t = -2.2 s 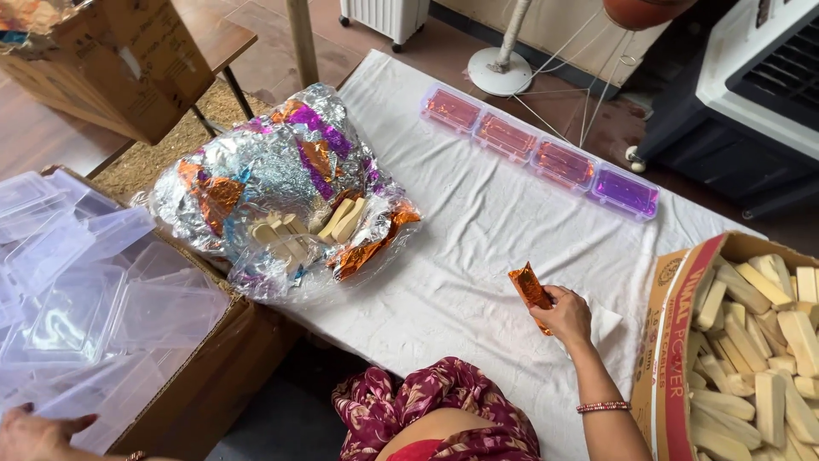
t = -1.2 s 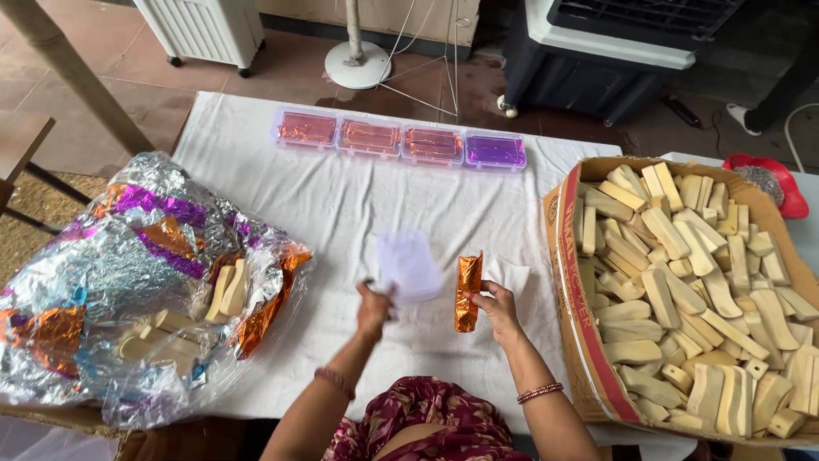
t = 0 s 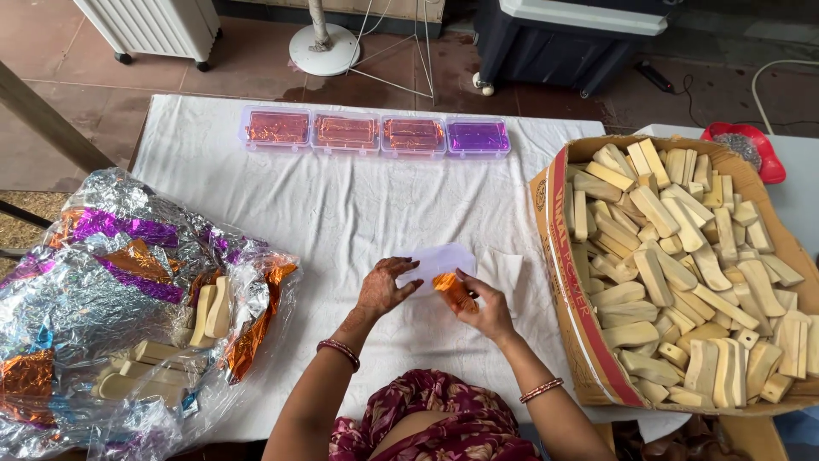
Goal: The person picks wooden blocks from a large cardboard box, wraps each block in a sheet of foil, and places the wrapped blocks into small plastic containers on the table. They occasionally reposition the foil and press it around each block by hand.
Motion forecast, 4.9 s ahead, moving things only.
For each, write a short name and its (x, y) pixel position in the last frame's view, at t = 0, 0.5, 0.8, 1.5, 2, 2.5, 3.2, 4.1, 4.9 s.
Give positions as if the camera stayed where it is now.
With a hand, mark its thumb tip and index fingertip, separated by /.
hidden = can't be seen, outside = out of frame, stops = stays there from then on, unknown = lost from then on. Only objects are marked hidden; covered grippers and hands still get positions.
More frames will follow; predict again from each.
orange and silver foil wrapper: (454, 292) (432, 297) (438, 315) (423, 275) (426, 272) stops
left hand: (423, 284)/(415, 265) (422, 261)/(416, 257) (409, 239)/(395, 233) (397, 281)/(399, 257) (416, 288)/(419, 265) (412, 279)/(417, 261) (414, 297)/(410, 277) (420, 275)/(414, 253) (416, 264)/(417, 256)
right hand: (453, 305)/(456, 286) (445, 310)/(445, 290) (452, 328)/(451, 307) (439, 290)/(437, 271) (436, 285)/(432, 264) (445, 284)/(430, 262) (437, 295)/(434, 284) (445, 274)/(440, 251) (436, 286)/(440, 260)

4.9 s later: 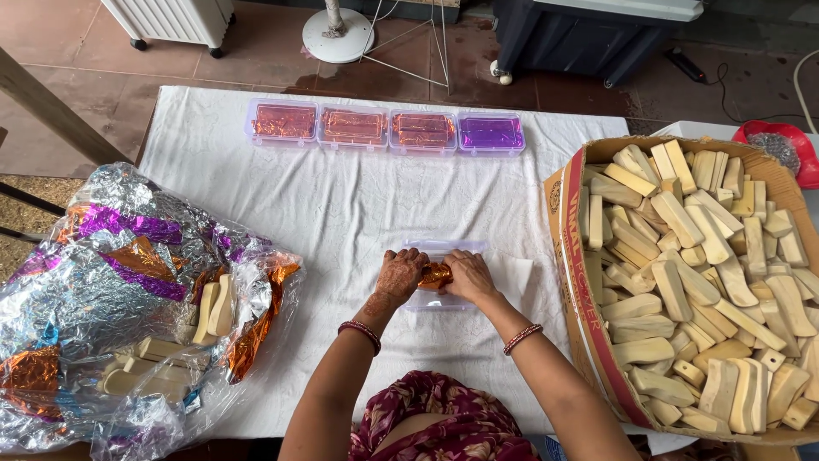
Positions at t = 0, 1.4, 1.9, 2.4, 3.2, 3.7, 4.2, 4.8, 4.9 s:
left hand: (421, 271)/(423, 263) (421, 283)/(430, 275) (418, 293)/(429, 269) (421, 282)/(434, 263) stops
right hand: (441, 295)/(447, 267) (456, 282)/(452, 287) (453, 291)/(438, 270) (451, 278)/(443, 275) (449, 271)/(442, 265) (449, 271)/(438, 259) (449, 272)/(437, 261) (450, 279)/(440, 262) (450, 279)/(440, 262)

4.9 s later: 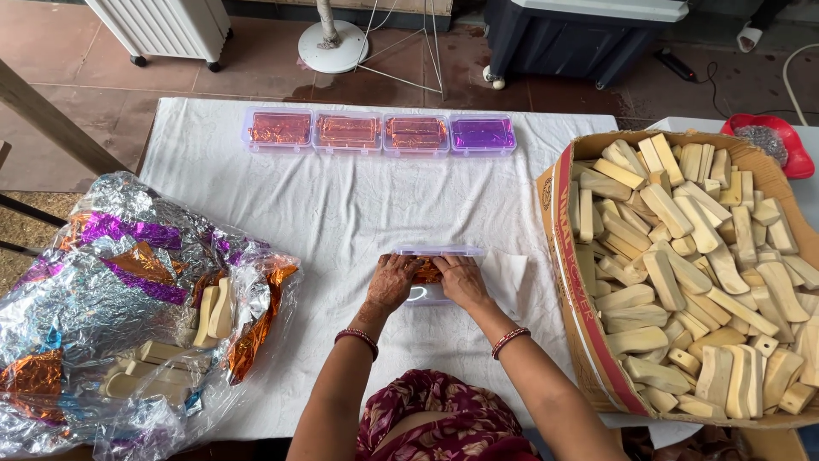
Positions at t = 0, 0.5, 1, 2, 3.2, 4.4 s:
clear lilac plastic container: (434, 275) (436, 274) (433, 277) (468, 192) (418, 270) (355, 232)
orange and silver foil wrapper: (427, 270) (427, 273) (431, 268) (468, 186) (413, 265) (432, 278)
left hand: (413, 274)/(420, 259) (411, 278)/(416, 264) (398, 317)/(390, 310) (409, 321)/(393, 320) (383, 252)/(384, 250) (333, 244)/(319, 240)
right hand: (445, 275)/(435, 258) (448, 269)/(436, 265) (438, 318)/(441, 300) (476, 213)/(473, 212) (438, 254)/(440, 257) (446, 296)/(443, 278)

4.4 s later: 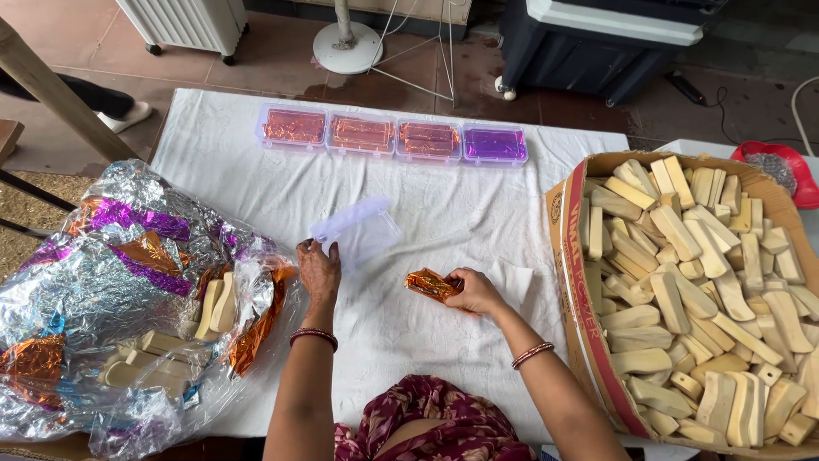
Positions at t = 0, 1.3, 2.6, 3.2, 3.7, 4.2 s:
orange and silver foil wrapper: (433, 286) (432, 290) (431, 299) (427, 303) (426, 310) (433, 281)
small stack of wooden blocks: hidden (439, 274) (462, 273) (460, 279) (437, 293) (430, 313)
left hand: (335, 245)/(321, 240) (396, 299)/(389, 276) (398, 296)/(388, 268) (396, 282)/(381, 283) (389, 293)/(375, 291) (386, 267)/(384, 247)
right hand: (445, 305)/(443, 286) (444, 290)/(454, 257) (455, 297)/(472, 274) (458, 301)/(473, 276) (436, 316)/(448, 288) (447, 325)/(435, 298)

